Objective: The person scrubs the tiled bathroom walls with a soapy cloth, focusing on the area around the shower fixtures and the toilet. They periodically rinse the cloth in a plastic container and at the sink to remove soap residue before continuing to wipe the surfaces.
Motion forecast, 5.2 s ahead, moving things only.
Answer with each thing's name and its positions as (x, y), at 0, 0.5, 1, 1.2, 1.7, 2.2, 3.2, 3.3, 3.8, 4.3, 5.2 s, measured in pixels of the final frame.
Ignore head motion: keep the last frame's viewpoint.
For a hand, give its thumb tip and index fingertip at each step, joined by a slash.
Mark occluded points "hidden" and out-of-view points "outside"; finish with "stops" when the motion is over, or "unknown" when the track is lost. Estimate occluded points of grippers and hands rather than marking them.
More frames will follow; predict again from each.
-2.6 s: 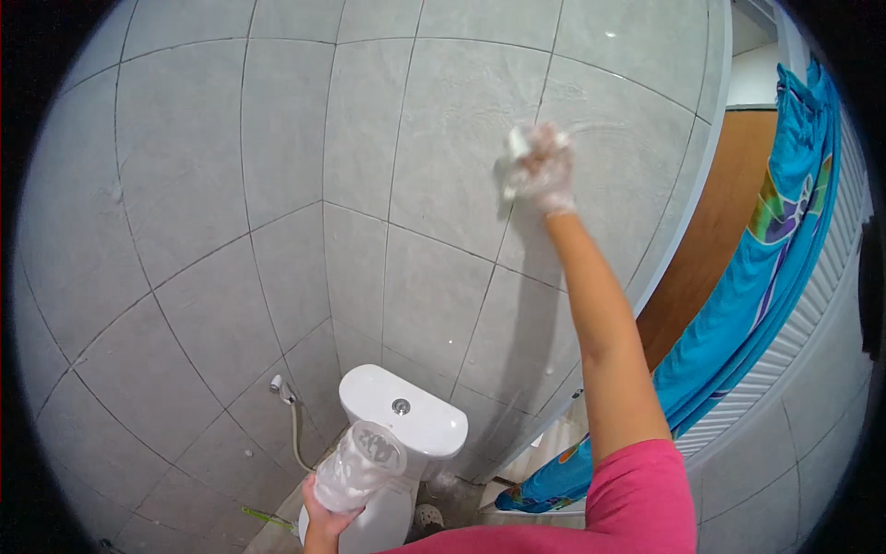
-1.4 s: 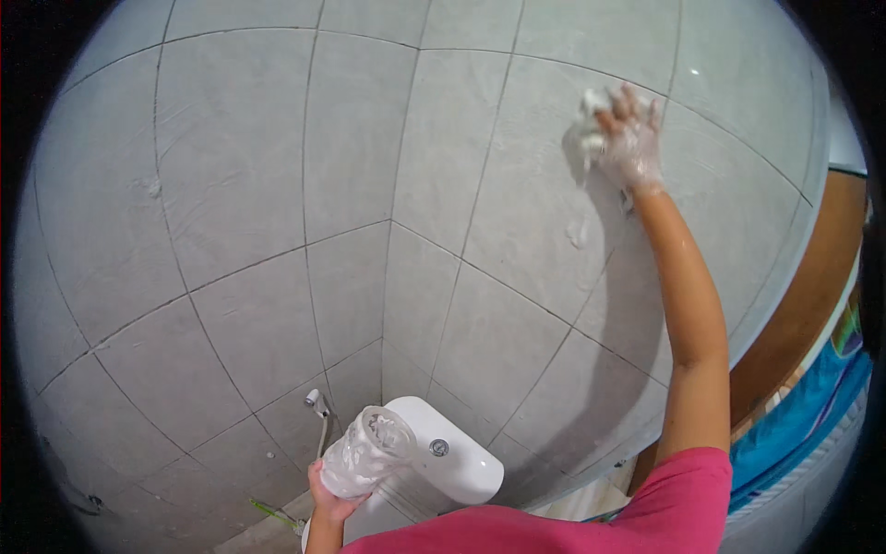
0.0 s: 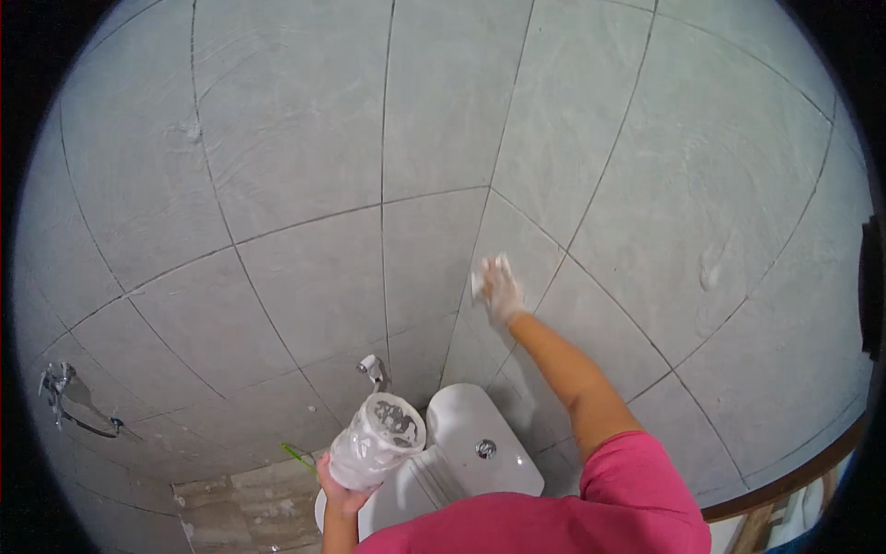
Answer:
clear plastic container: (375, 442) (362, 442) (378, 458) (387, 458) (424, 469) (445, 473) (402, 459) (392, 461) (353, 465) stops
soapy white cloth: (489, 276) (576, 183) (545, 417) (600, 365) (577, 442) (757, 447) (615, 363) (575, 351) (502, 477) (441, 398) (439, 446)
left hand: (323, 452)/(354, 436) (303, 446)/(339, 433) (316, 454)/(352, 446) (329, 452)/(364, 446) (368, 453)/(404, 452) (391, 453)/(424, 456) (341, 450)/(376, 448) (329, 453)/(366, 449) (295, 467)/(328, 460) (298, 472)/(328, 460) (296, 481)/(327, 465)
right hand: (495, 291)/(490, 273) (561, 207)/(561, 190) (536, 427)/(530, 413) (591, 387)/(588, 371) (576, 457)/(576, 437) (744, 436)/(776, 430) (600, 377)/(608, 356) (564, 369)/(565, 350) (489, 485)/(501, 464) (428, 417)/(437, 396) (432, 459)/(433, 442)

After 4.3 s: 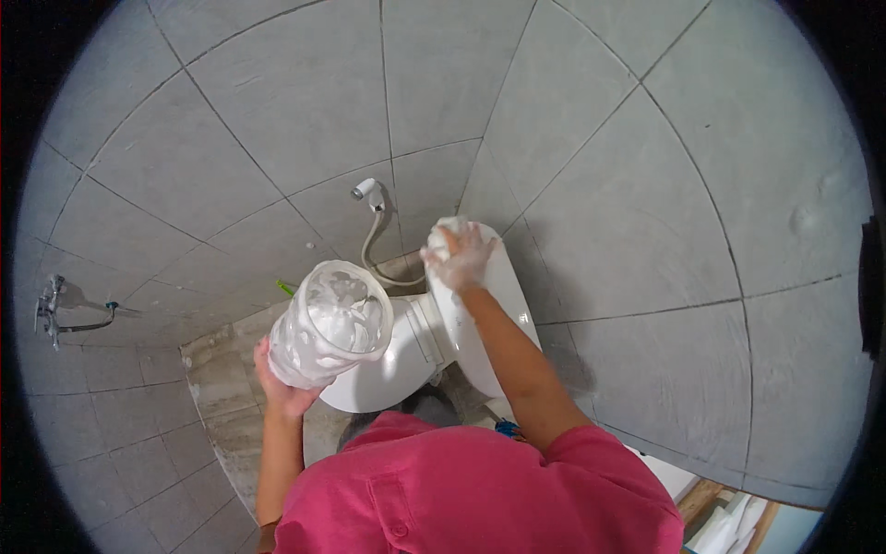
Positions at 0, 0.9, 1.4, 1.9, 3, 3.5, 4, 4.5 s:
clear plastic container: (330, 324) (327, 328) (329, 335) (350, 321) (289, 333) (254, 337) (298, 348) (304, 403)
soapy white cloth: (448, 240) (438, 299) (497, 300) (474, 242) (532, 351) (491, 364) (389, 328) (320, 438)
left hand: (259, 335)/(298, 315) (257, 346)/(297, 321) (260, 347)/(301, 327) (277, 326)/(318, 311) (233, 325)/(267, 323) (209, 331)/(238, 329) (254, 334)/(283, 336) (262, 383)/(298, 385)
right hand: (430, 260)/(444, 236) (426, 314)/(431, 292) (489, 296)/(504, 283) (455, 248)/(462, 227) (517, 343)/(544, 341) (502, 351)/(512, 376) (404, 314)/(400, 297) (321, 453)/(329, 423)

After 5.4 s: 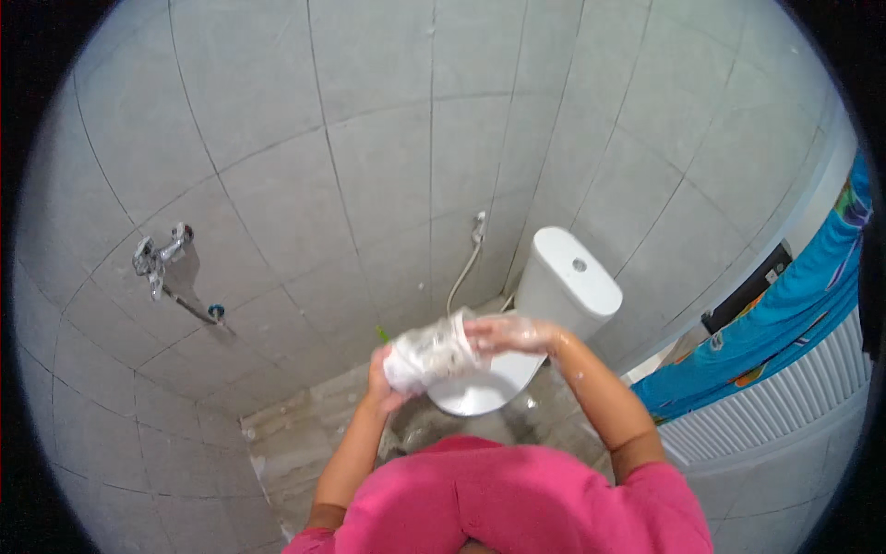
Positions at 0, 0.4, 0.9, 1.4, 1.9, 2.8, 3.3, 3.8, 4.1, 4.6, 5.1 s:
clear plastic container: (433, 353) (355, 305) (353, 299) (345, 252) (377, 227) (419, 233) (419, 234) (421, 239) (410, 240) (403, 245) (396, 244)
soapy white cloth: (443, 349) (330, 303) (339, 306) (405, 145) (472, 21) (514, 18) (578, 82) (546, 124) (522, 102) (518, 203) (502, 153)
left hand: (389, 345)/(422, 338) (309, 294)/(338, 289) (314, 292)/(345, 288) (305, 256)/(331, 250) (333, 223)/(361, 221) (389, 218)/(406, 221) (389, 217)/(409, 223) (387, 223)/(411, 230) (381, 223)/(403, 231) (369, 227)/(394, 235) (367, 227)/(390, 233)
right hand: (476, 345)/(456, 330) (342, 317)/(329, 298) (350, 310)/(346, 303) (405, 143)/(410, 138) (466, 12)/outside (499, 9)/(513, 1) (561, 79)/(578, 85) (539, 110)/(549, 108) (509, 94)/(521, 95) (519, 192)/(517, 202) (496, 147)/(501, 153)

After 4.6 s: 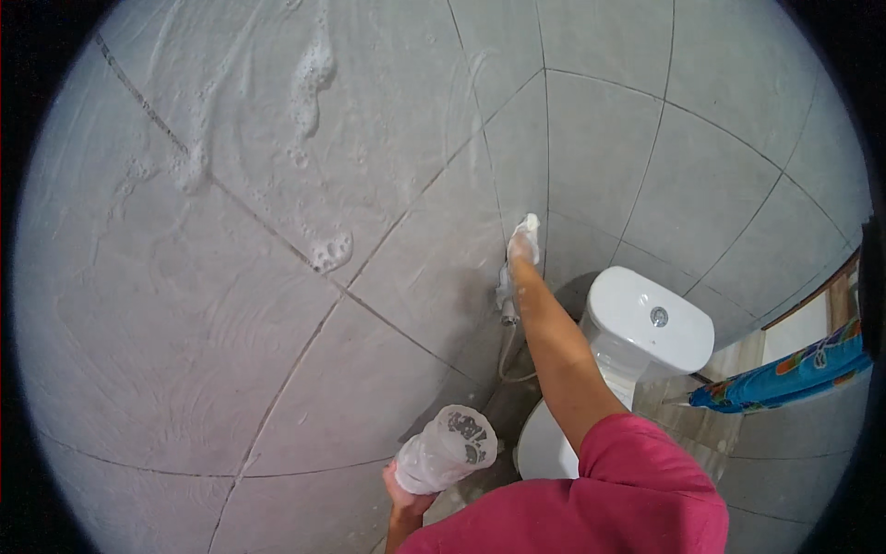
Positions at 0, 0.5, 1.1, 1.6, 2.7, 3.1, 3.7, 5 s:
clear plastic container: (446, 449) (438, 457) (454, 444) (457, 456) (459, 470) (462, 473) (462, 470) (464, 465)
soapy white cloth: (523, 247) (485, 228) (539, 194) (507, 300) (537, 319) (525, 323) (517, 317) (644, 350)
left hand: (394, 459)/(425, 439) (392, 464)/(420, 444) (408, 459)/(439, 432) (409, 463)/(440, 444) (409, 479)/(437, 460) (414, 479)/(444, 463) (414, 478)/(444, 461) (414, 464)/(448, 451)
right hand: (519, 234)/(519, 242) (473, 228)/(480, 224) (536, 186)/(540, 189) (497, 296)/(501, 290) (533, 327)/(542, 311) (515, 313)/(523, 304) (500, 315)/(514, 299) (635, 347)/(637, 330)

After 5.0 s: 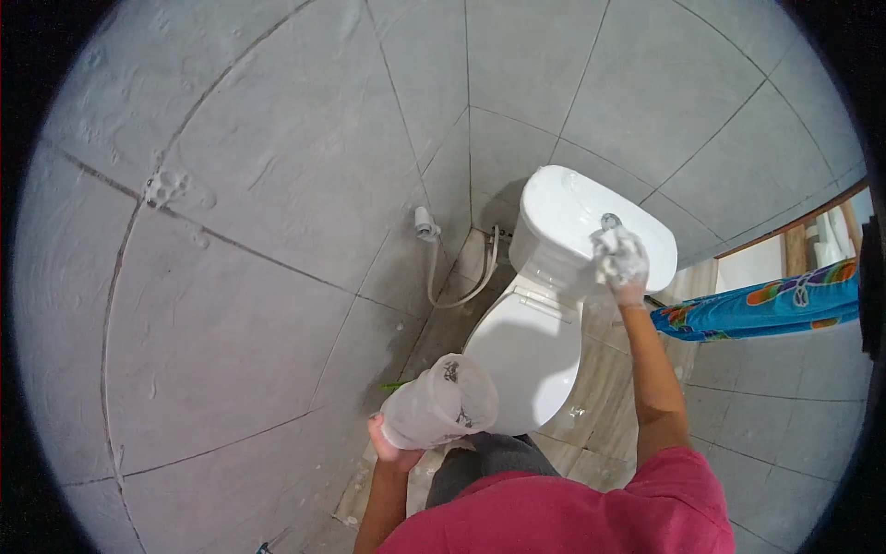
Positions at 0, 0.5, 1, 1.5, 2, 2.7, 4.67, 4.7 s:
clear plastic container: (438, 403) (417, 422) (405, 414) (387, 437) (368, 451) (328, 462) (343, 416) (343, 415)
soapy white cloth: (616, 255) (523, 223) (358, 287) (281, 236) (343, 87) (310, 1) (416, 94) (409, 81)
left hand: (377, 411)/(414, 389) (360, 437)/(390, 414) (370, 431)/(390, 410) (351, 461)/(371, 434) (335, 479)/(352, 454) (312, 494)/(315, 465) (308, 455)/(324, 424) (308, 453)/(324, 422)
right hand: (606, 251)/(606, 234) (511, 216)/(518, 211) (353, 283)/(358, 262) (266, 260)/(274, 210) (298, 103)/(325, 77) (249, 36)/outside (401, 93)/(410, 89) (388, 82)/(401, 77)

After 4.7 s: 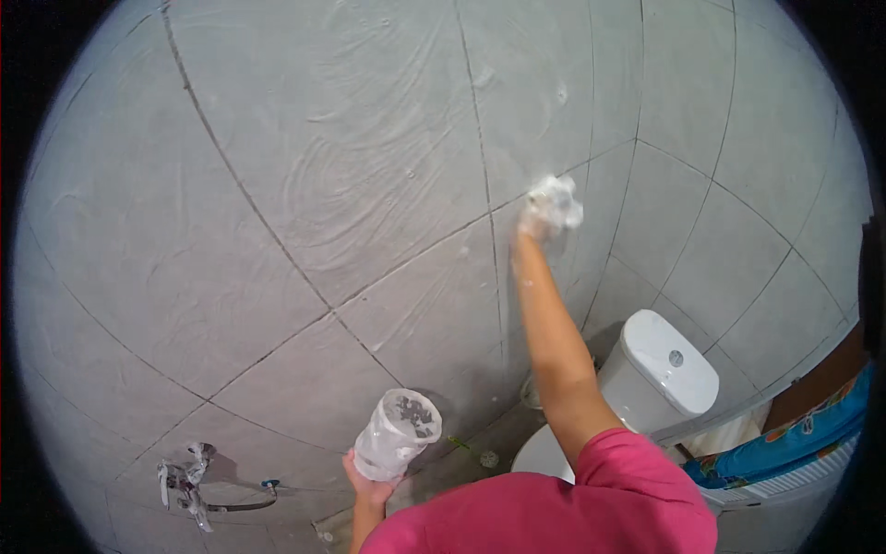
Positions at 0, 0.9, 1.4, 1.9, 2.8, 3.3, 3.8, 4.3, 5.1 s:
clear plastic container: (396, 435) (402, 441) (390, 468) (366, 487) (343, 487) (336, 484) (320, 475) (316, 497) (317, 509)
soapy white cloth: (555, 204) (468, 350) (524, 316) (493, 327) (322, 322) (423, 275) (337, 376) (219, 359) (267, 403)
left hand: (348, 448)/(376, 433) (358, 450)/(383, 437) (350, 471)/(372, 458) (325, 488)/(350, 476) (307, 488)/(335, 477) (299, 489)/(321, 477) (288, 489)/(306, 475) (291, 510)/(304, 495) (294, 525)/(308, 508)
right hand: (541, 199)/(550, 197) (456, 346)/(473, 341) (505, 312)/(518, 309) (473, 321)/(491, 315) (307, 334)/(322, 313) (409, 268)/(395, 261) (341, 376)/(317, 361) (220, 375)/(206, 355) (281, 395)/(257, 388)

